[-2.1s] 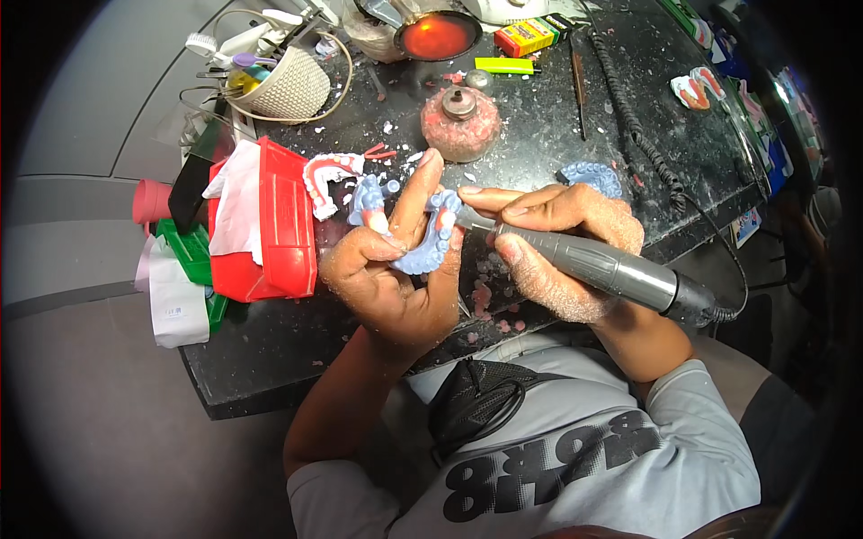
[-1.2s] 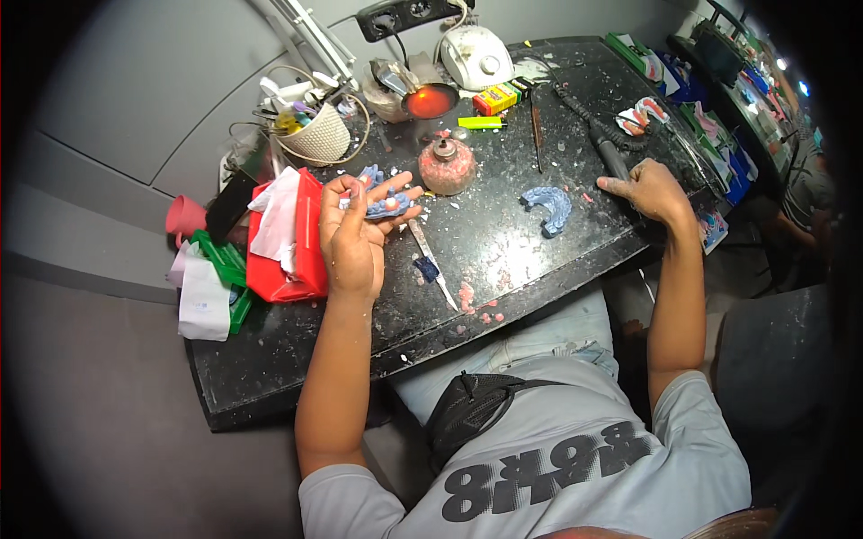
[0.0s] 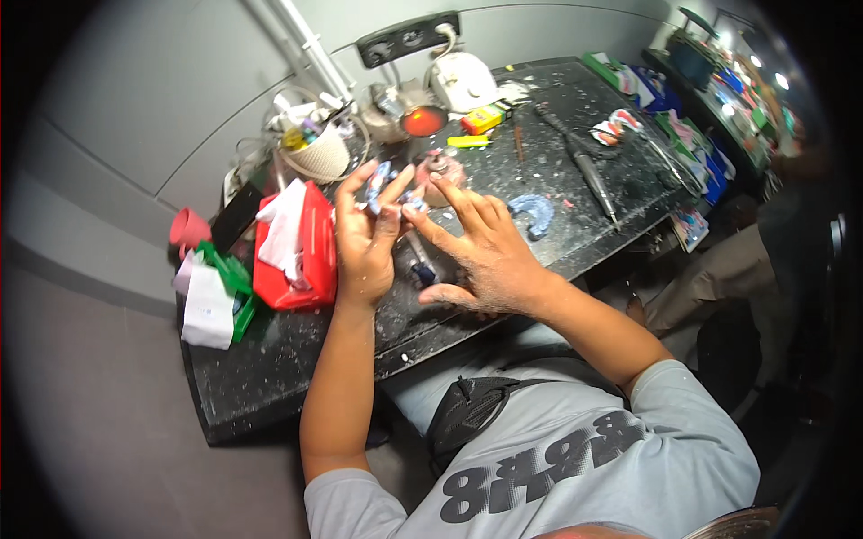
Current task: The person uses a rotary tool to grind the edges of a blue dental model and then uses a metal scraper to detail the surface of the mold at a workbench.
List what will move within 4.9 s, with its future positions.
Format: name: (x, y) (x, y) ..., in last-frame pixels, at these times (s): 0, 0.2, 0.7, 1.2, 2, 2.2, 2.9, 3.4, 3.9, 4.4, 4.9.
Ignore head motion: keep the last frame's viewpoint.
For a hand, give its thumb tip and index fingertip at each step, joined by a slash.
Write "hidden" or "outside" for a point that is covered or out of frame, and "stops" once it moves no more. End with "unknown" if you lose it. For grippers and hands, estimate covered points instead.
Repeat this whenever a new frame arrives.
blue lower dental model with pink patches: (390, 191) (396, 196) (351, 188) (384, 202) (403, 221) (407, 219) (416, 218) (416, 220) (413, 220) (414, 219) (421, 228)
blue upper dental model: (534, 213) (534, 213) (534, 213) (534, 213) (534, 213) (534, 213) (534, 213) (534, 213) (535, 212) (536, 211) (540, 178)
small dark blue articulating paper: (423, 272) (423, 272) (423, 272) (429, 252) (416, 235) (417, 230) (429, 231) (429, 231) (431, 235) (433, 233) (438, 245)
metal scraper: (422, 259) (422, 259) (422, 259) (420, 269) (429, 276) stops
left hand: (386, 201)/(375, 167) (387, 200)/(381, 167) (359, 193)/(338, 171) (356, 191)/(375, 177) (380, 199)/(417, 198) (382, 195)/(419, 195) (395, 204)/(424, 198) (393, 204)/(425, 198) (390, 202)/(422, 198) (387, 201)/(423, 197) (393, 200)/(435, 201)
right hand: (425, 296)/(419, 208) (423, 288)/(421, 209) (490, 240)/(495, 227) (444, 259)/(453, 257) (463, 212)/(474, 203) (530, 216)/(545, 194) (439, 224)/(443, 232) (444, 231)/(448, 230) (465, 224)/(466, 213) (533, 238)/(548, 194) (565, 185)/(530, 155)

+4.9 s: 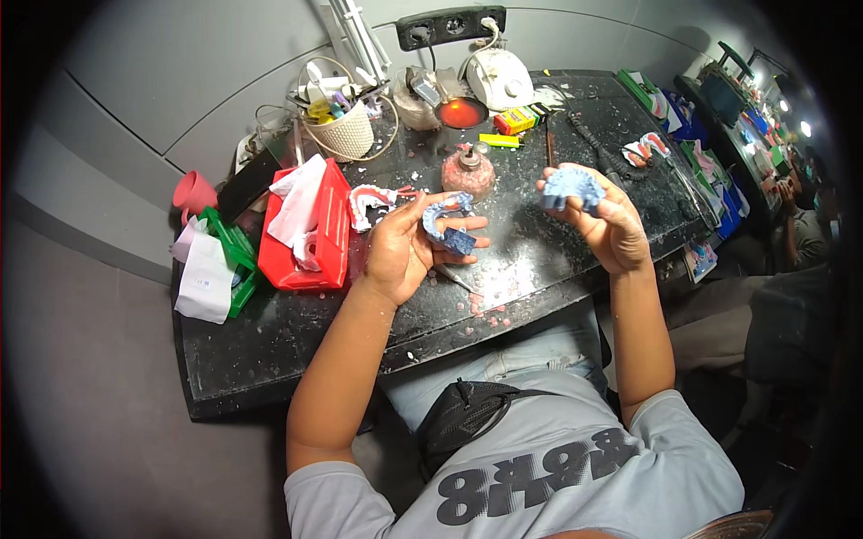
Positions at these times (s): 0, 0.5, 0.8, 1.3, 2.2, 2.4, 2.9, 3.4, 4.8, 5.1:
blue lower dental model with pink patches: (442, 222) (447, 225) (453, 230) (451, 237) (468, 220) (467, 213) (464, 210) (463, 205) (461, 210) (461, 213)
blue upper dental model: (572, 190) (572, 188) (499, 220) (461, 231) (478, 211) (477, 205) (477, 200) (476, 197) (478, 200) (480, 204)
left hand: (416, 190)/(459, 196) (421, 192)/(464, 199) (421, 187)/(476, 204) (411, 178)/(479, 196) (457, 210)/(479, 194) (454, 208)/(474, 197) (460, 210)/(474, 198) (467, 225)/(478, 192) (473, 233)/(449, 184) (473, 233)/(451, 187)
right hand: (597, 202)/(564, 164) (623, 207)/(543, 154) (508, 275)/(496, 176) (488, 281)/(443, 208) (497, 249)/(476, 175) (490, 239)/(476, 169) (490, 232)/(480, 165) (489, 224)/(479, 165) (487, 235)/(478, 174) (486, 236)/(475, 176)

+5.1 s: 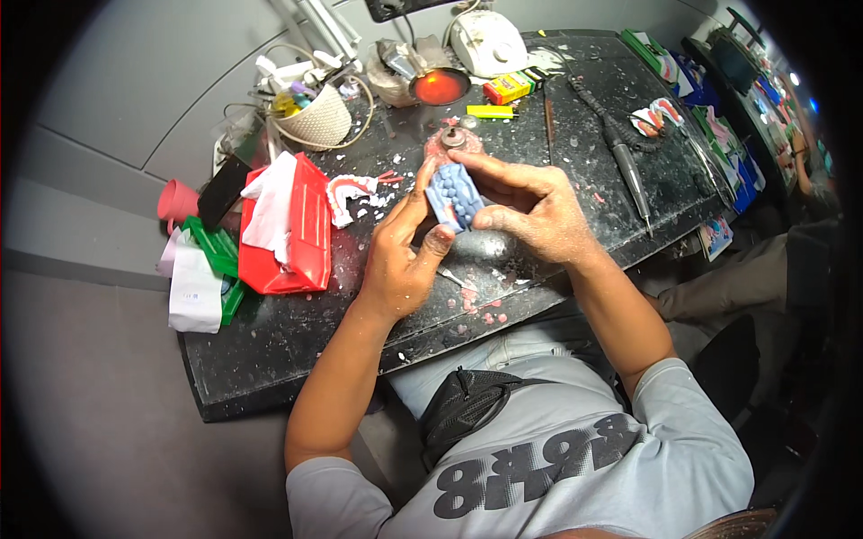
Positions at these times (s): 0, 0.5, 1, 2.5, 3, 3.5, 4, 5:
blue lower dental model with pink patches: (445, 201) (443, 202) (442, 201) (418, 203) (421, 201) (421, 202) (419, 200) (361, 184)
blue upper dental model: (462, 193) (463, 194) (462, 193) (450, 199) (448, 198) (448, 199) (440, 197) (414, 192)
left hand: (456, 226)/(433, 170) (455, 227)/(426, 165) (456, 226)/(424, 161) (423, 223)/(408, 177) (428, 225)/(406, 172) (426, 224)/(404, 170) (429, 228)/(403, 167) (381, 188)/(380, 153)
right hand: (473, 227)/(459, 157) (469, 226)/(458, 160) (469, 221)/(459, 155) (448, 229)/(447, 159) (449, 230)/(447, 160) (451, 228)/(447, 160) (445, 227)/(440, 154) (427, 219)/(421, 165)

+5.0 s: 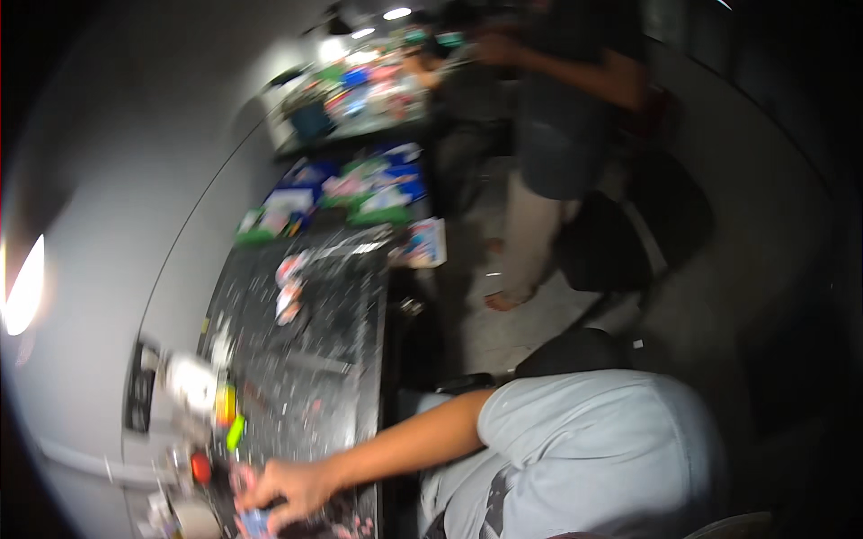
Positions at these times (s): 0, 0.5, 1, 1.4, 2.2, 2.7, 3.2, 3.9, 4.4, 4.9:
blue upper dental model: (260, 519) hidden hidden hidden (242, 526) stops
left hand: (260, 519)/(239, 499) (251, 443)/(228, 429) (244, 447)/(226, 433) (240, 452)/(225, 440) outside/(239, 523) outside/(240, 530) outside/(242, 529) (266, 536)/(241, 511) (271, 538)/(243, 512) outside/(249, 514)
right hand: (279, 526)/(249, 501) (261, 488)/(257, 472) (259, 497)/(254, 479) (259, 505)/(251, 487) outside/(224, 511) outside/(223, 505) outside/(226, 505) (277, 524)/(231, 494) stops

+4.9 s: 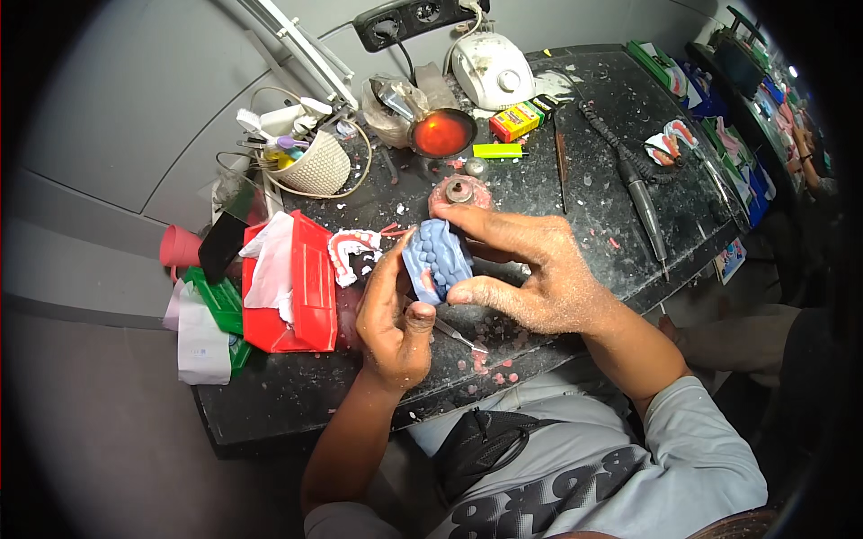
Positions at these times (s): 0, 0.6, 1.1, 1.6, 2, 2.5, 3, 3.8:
blue lower dental model with pink patches: (425, 265) (353, 241) (353, 241) (392, 262) (365, 226) (373, 262) (378, 292) (382, 302)
blue upper dental model: (446, 255) (456, 267) (454, 304) (460, 296) stops
gray rotary tool: (643, 210) (643, 210) (643, 210) (646, 214) (645, 201) (619, 301) (563, 335) (563, 328)
left hand: (430, 304)/(407, 233) (293, 273)/(358, 218) (289, 270)/(365, 217) (356, 249)/(399, 250) (353, 256)/(382, 234) (408, 287)/(373, 216) (437, 306)/(402, 285) (439, 303)/(421, 294)
right hand: (456, 304)/(447, 214) (476, 305)/(461, 212) (491, 333)/(476, 281) (643, 252)/(676, 261) (654, 222)/(657, 243) (536, 306)/(547, 264) (459, 319)/(481, 292) (460, 316)/(483, 297)

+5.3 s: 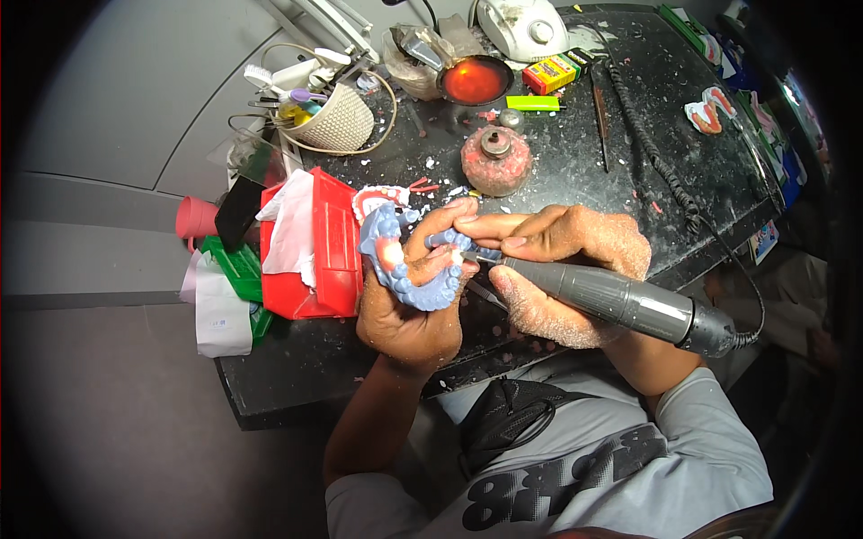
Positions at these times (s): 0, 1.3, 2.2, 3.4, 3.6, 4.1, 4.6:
blue lower dental model with pink patches: (411, 263) (408, 265) (407, 264) (405, 228) stops
gray rotary tool: (610, 296) (610, 297) (611, 297) (597, 288) (591, 286) stops
left hand: (469, 262)/(454, 253) (468, 263)/(450, 255) (471, 263)/(451, 255) (443, 252)/(400, 194) (444, 252)/(402, 199) (449, 254)/(399, 198) (452, 252)/(416, 207)
right hand: (497, 274)/(523, 259) (499, 279)/(524, 259) (497, 284)/(522, 261) (484, 277)/(506, 248) (479, 268)/(502, 244) stops

